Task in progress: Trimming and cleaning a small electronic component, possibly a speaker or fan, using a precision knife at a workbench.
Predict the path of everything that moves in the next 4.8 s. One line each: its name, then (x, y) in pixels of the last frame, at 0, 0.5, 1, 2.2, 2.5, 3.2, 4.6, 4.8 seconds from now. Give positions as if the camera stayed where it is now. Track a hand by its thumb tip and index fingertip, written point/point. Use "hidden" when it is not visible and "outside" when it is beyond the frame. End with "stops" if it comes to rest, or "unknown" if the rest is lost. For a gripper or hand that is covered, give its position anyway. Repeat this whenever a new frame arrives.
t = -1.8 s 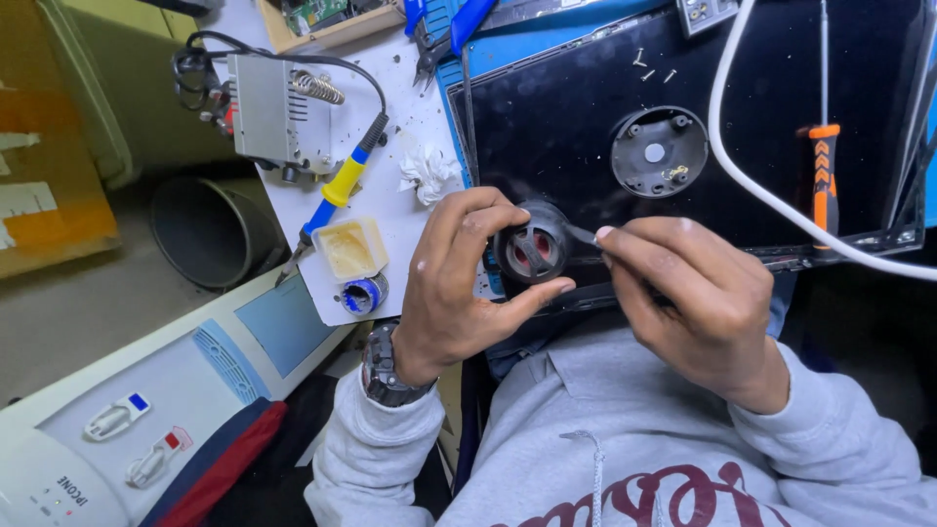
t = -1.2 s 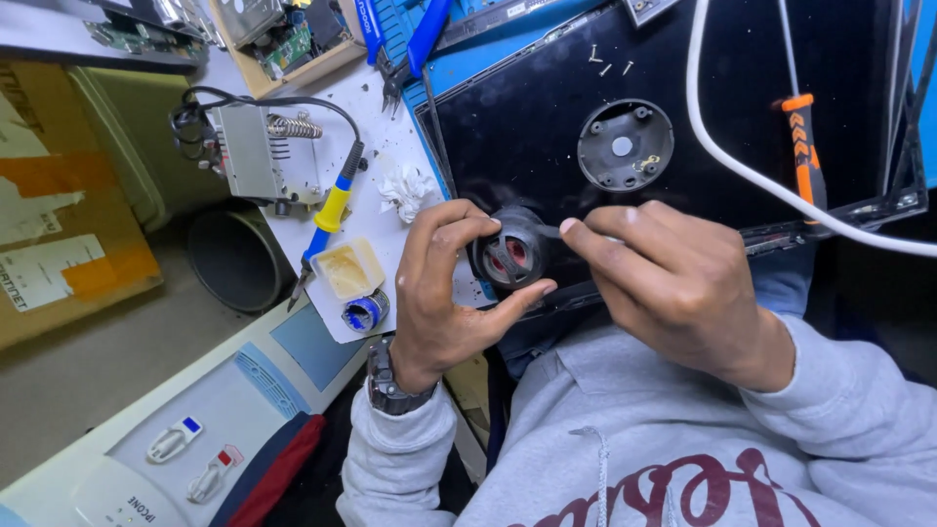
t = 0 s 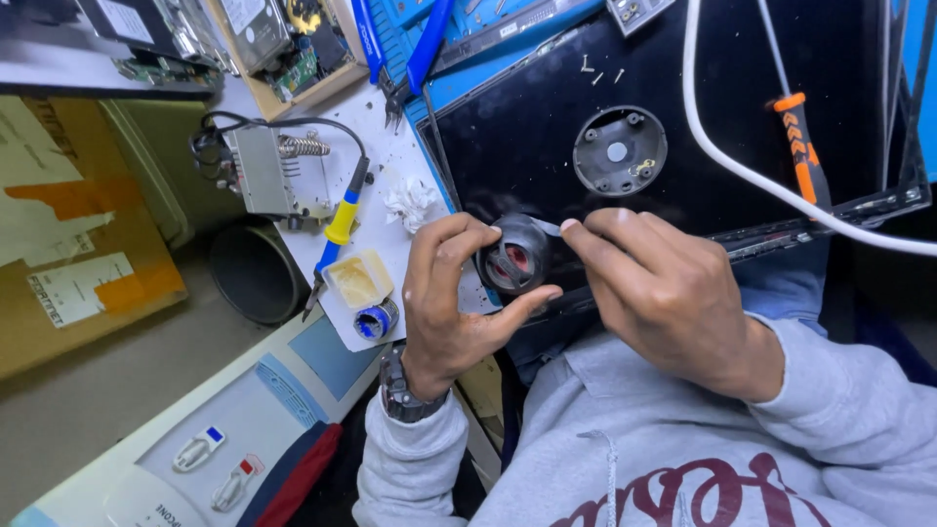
small round black speaker with red centre: (514, 255) (516, 255) (516, 252) (509, 249) (508, 248) (505, 249) (503, 238) (496, 237)
left hand: (558, 289)/(491, 233) (555, 286)/(489, 233) (544, 281)/(493, 233) (544, 276)/(467, 215) (531, 276)/(477, 223) (538, 288)/(470, 219) (527, 267)/(467, 212) (554, 293)/(451, 209)

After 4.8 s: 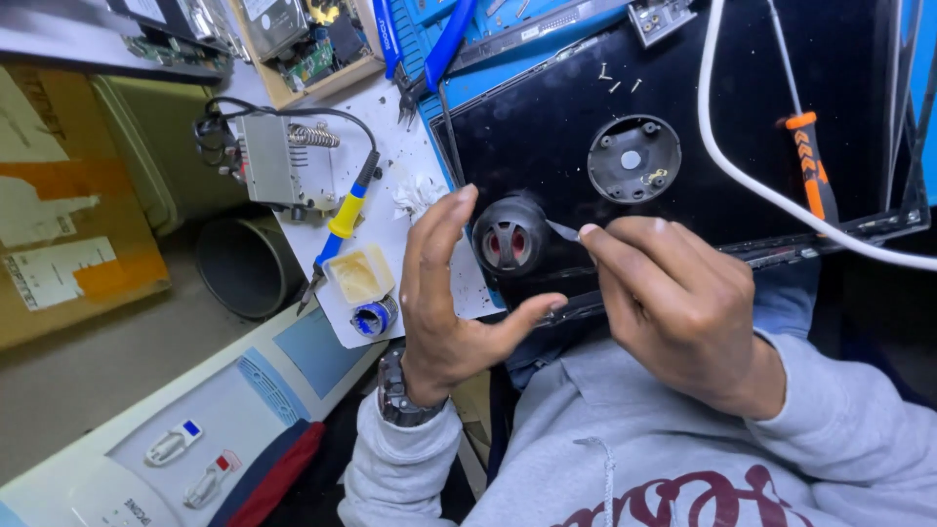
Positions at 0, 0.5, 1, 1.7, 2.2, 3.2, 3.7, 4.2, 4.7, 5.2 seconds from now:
small round black speaker with red centre: (511, 237) (515, 234) (514, 237) (517, 239) (513, 242) (509, 231) (491, 244) (506, 245) stops
metal precision knife: (568, 233) (558, 242) (555, 214) (557, 216) (561, 216) (550, 226) (624, 346) (389, 362) (611, 305) (722, 260)
crumpled white tissue: (419, 196) (419, 196) (419, 196) (419, 196) (419, 196) (419, 196) (419, 196) (437, 200) (469, 207) (541, 222)
left hand: (564, 295)/(469, 206) (553, 276)/(453, 198) (533, 264)/(477, 203) (561, 266)/(470, 189) (531, 290)/(472, 204) (545, 256)/(459, 193) (496, 304)/(433, 250) (412, 270)/(388, 244) (428, 239)/(430, 207) (610, 383)/(547, 298)
right hand: (602, 231)/(586, 233) (592, 240)/(576, 241) (588, 217)/(570, 214) (595, 219)/(573, 214) (595, 219)/(576, 214) (585, 228)/(563, 224) (604, 326)/(568, 322) (394, 368)/(353, 350) (567, 302)/(521, 292) (764, 244)/(670, 247)

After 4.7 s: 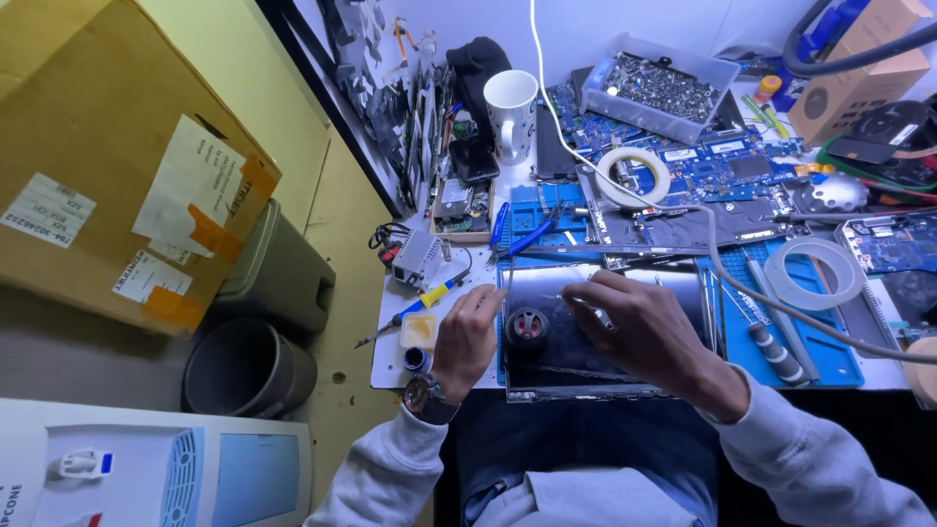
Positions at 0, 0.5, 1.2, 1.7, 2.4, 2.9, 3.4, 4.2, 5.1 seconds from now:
metal precision knife: (593, 309) (631, 268) (642, 288) (588, 288) (586, 286) (580, 331) (611, 321) (579, 313) hidden
crumpled white tissue: (536, 277) (580, 255) (577, 266) (563, 273) (552, 269) (458, 234) (533, 290) (547, 301) hidden
left hand: (494, 308)/(505, 289) (598, 279)/(594, 225) (582, 280)/(579, 241) (589, 287)/(580, 251) (575, 279)/(548, 239) (471, 237)/(458, 213) (550, 311)/(554, 247) (562, 318)/(563, 289) (493, 287)/(494, 291)
right hand: (576, 305)/(558, 295) (642, 268)/(618, 257) (610, 275)/(604, 265) (591, 292)/(582, 300) (595, 296)/(590, 313) (583, 332)/(570, 338) (597, 319)/(585, 311) (588, 318)/(573, 322) (643, 287)/(640, 281)

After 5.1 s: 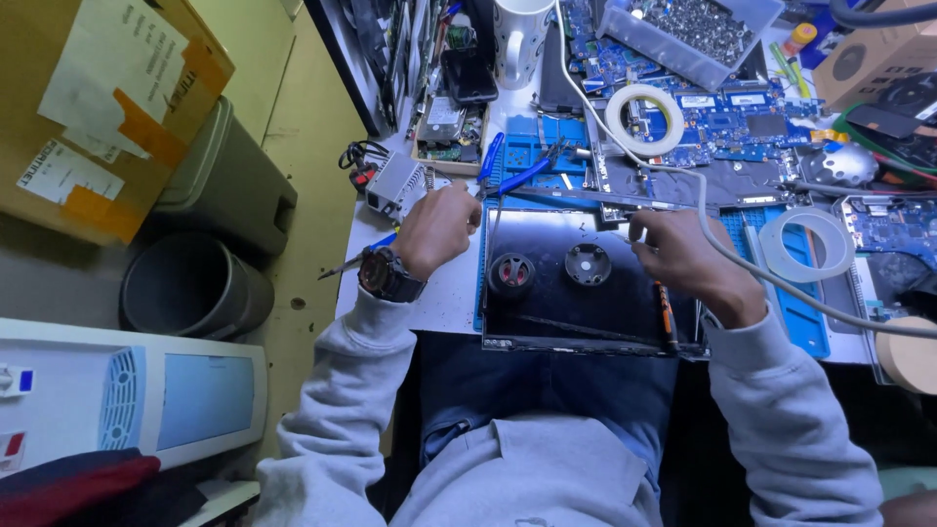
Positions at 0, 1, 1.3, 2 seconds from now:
left hand: (475, 229)/(476, 233) (517, 193)/(500, 220) (569, 292)/(527, 238) (642, 383)/(596, 329)
right hand: (637, 246)/(634, 240) (626, 249)/(626, 239) (591, 256)/(590, 259) (533, 238)/(554, 234)

